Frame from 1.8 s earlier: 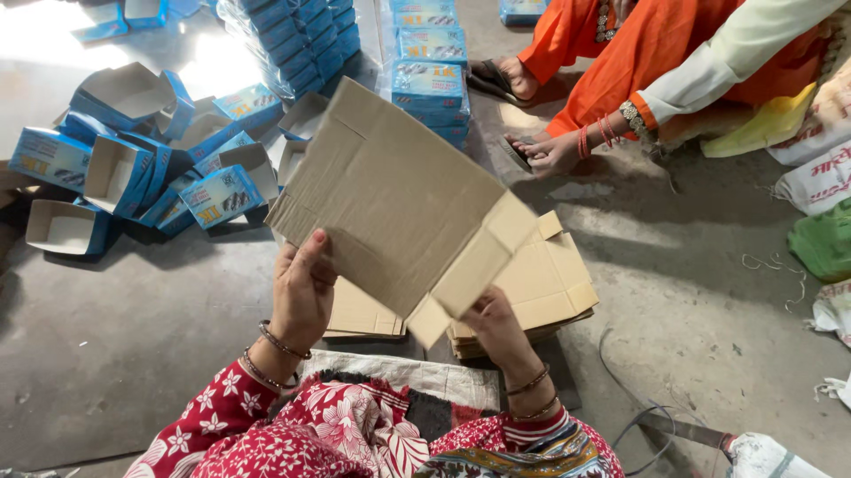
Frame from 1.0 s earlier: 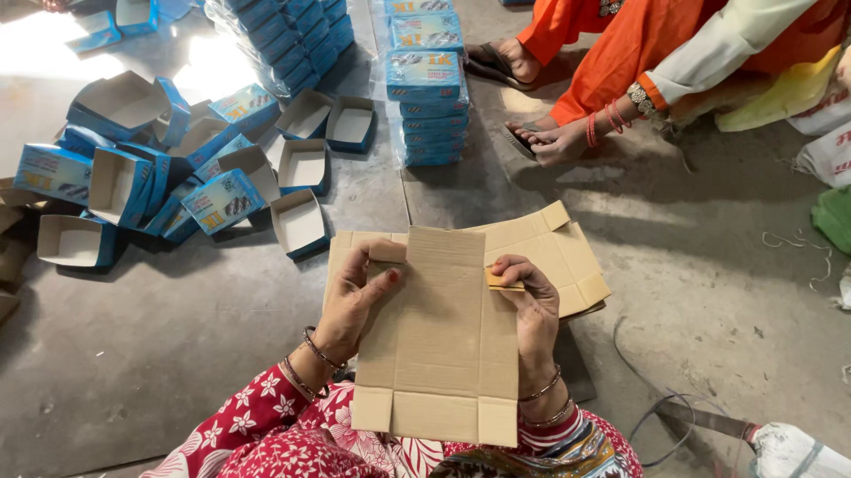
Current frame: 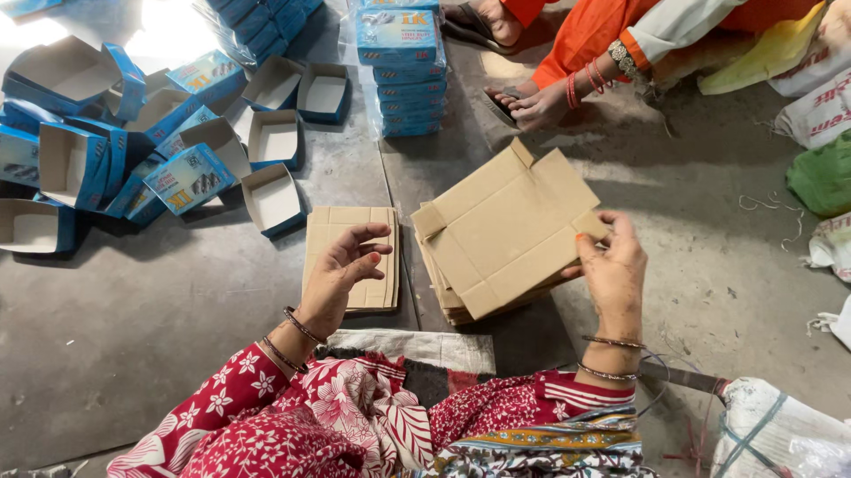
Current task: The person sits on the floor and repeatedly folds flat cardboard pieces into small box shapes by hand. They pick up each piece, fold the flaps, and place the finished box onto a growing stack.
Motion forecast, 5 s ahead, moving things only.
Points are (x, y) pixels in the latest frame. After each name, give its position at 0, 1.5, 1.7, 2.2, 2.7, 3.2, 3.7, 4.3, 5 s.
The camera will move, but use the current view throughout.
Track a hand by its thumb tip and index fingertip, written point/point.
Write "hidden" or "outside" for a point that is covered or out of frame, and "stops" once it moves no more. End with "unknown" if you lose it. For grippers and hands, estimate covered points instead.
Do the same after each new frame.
brown cardboard box blanks: (348, 246) (348, 246) (348, 246) (336, 256) (344, 258) (313, 257) (286, 281) (464, 237) (386, 288)
left hand: (378, 255)/(383, 230) (328, 283)/(330, 261) (335, 285)/(331, 257) (338, 290)/(328, 261) (324, 285)/(310, 259) (320, 271)/(316, 242) (312, 262)/(312, 237) (415, 279)/(423, 216) (383, 242)/(392, 238)
right hand: (577, 234)/(586, 216) (385, 322)/(381, 299) (393, 321)/(392, 281) (394, 318)/(397, 279) (392, 311)/(402, 273) (401, 282)/(400, 275) (382, 279)/(381, 261) (496, 231)/(495, 203) (495, 252)/(499, 209)

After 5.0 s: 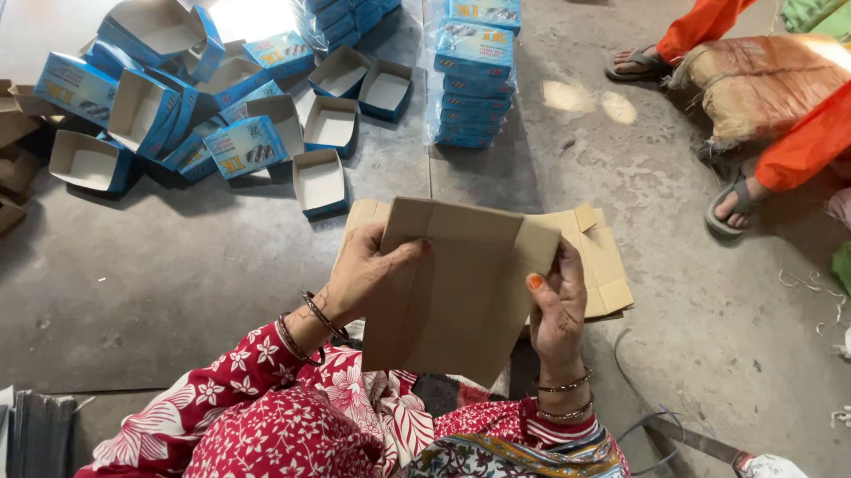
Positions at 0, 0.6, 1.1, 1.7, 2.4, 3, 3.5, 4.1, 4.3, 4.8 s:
brown cardboard box blanks: (455, 289) (464, 306) (466, 319) (481, 292) (466, 281) (467, 311) (472, 328) (541, 261) (536, 265) (543, 260)
left hand: (424, 244)/(431, 241) (435, 256)/(441, 253) (431, 253)/(437, 220) (403, 224)/(417, 190) (408, 245)/(404, 222) (426, 249)/(427, 221) (432, 271)/(429, 267) (440, 279)/(448, 241) (451, 306)/(469, 265) (452, 325)/(480, 279)
right hand: (531, 276)/(542, 234) (540, 296)/(546, 258) (539, 272)/(550, 260) (565, 260)/(557, 240) (571, 263)/(547, 237) (536, 277)/(544, 271) (530, 272)/(531, 260) (601, 288)/(621, 275) (592, 290)/(602, 292) (590, 293)/(608, 289)

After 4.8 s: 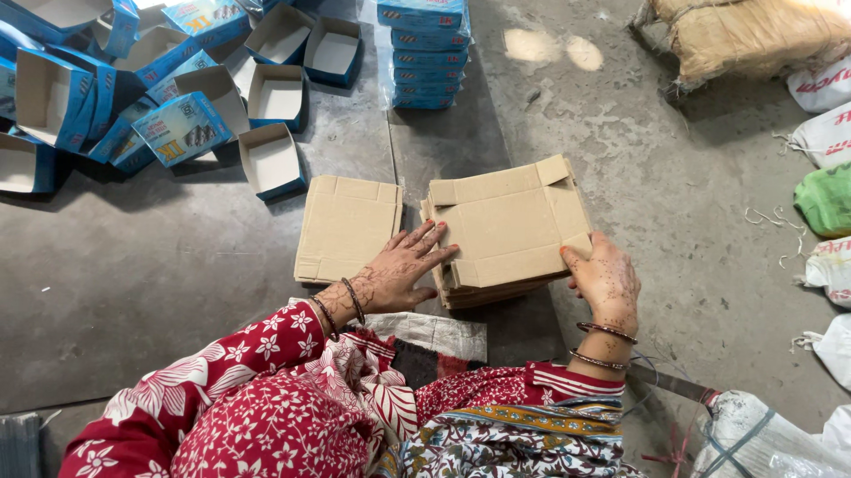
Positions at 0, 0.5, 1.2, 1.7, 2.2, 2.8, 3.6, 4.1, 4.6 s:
brown cardboard box blanks: (348, 230) (348, 230) (348, 230) (352, 231) (329, 231) (355, 224) (458, 206) (407, 277) (421, 303)
left hand: (429, 296)/(453, 247) (331, 245)/(322, 220) (331, 259)/(316, 228) (336, 263)/(321, 231) (320, 246)/(302, 217) (327, 220)/(326, 193) (398, 232)/(388, 173) (391, 214)/(397, 211) (402, 218)/(401, 193)
right hand: (563, 250)/(581, 244) (491, 271)/(494, 257) (386, 306)/(386, 263) (388, 291)/(393, 254) (388, 265)/(392, 236) (409, 250)/(414, 239) (466, 252)/(504, 219) (495, 248)/(502, 203) (507, 249)/(509, 244)

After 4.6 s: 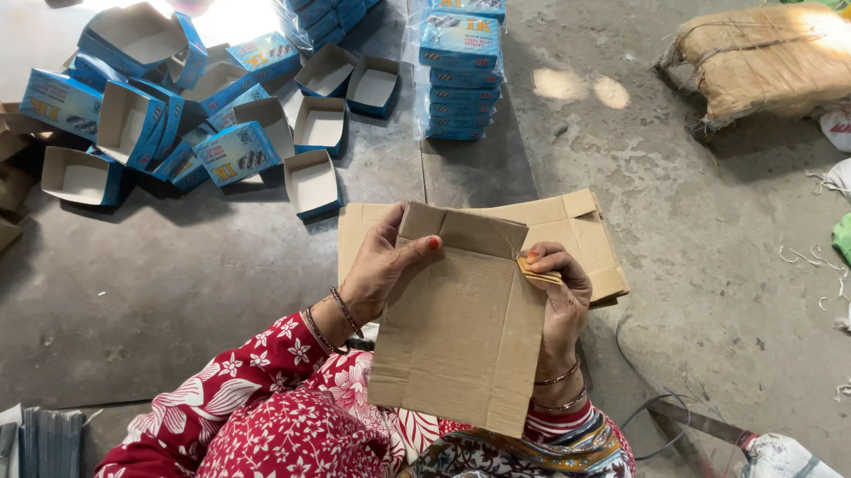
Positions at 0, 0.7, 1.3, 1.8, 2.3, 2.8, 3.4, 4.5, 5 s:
brown cardboard box blanks: (459, 319) (461, 339) (483, 191) (475, 298) (455, 326) (466, 307) (562, 254) (535, 258) (550, 255)
left hand: (433, 241)/(433, 218) (428, 230)/(433, 223) (448, 271)/(452, 227) (438, 251)/(442, 247) (442, 241)/(444, 230) (434, 278)/(428, 275) (439, 246)/(436, 201) (467, 297)/(474, 261) (358, 263)/(358, 248)
right hand: (534, 275)/(536, 271) (534, 292)/(533, 285) (526, 260)/(529, 248) (592, 271)/(566, 233) (531, 293)/(531, 288) (547, 255)/(546, 241) (636, 249)/(657, 239) (597, 281)/(620, 282) (500, 303)/(505, 297)

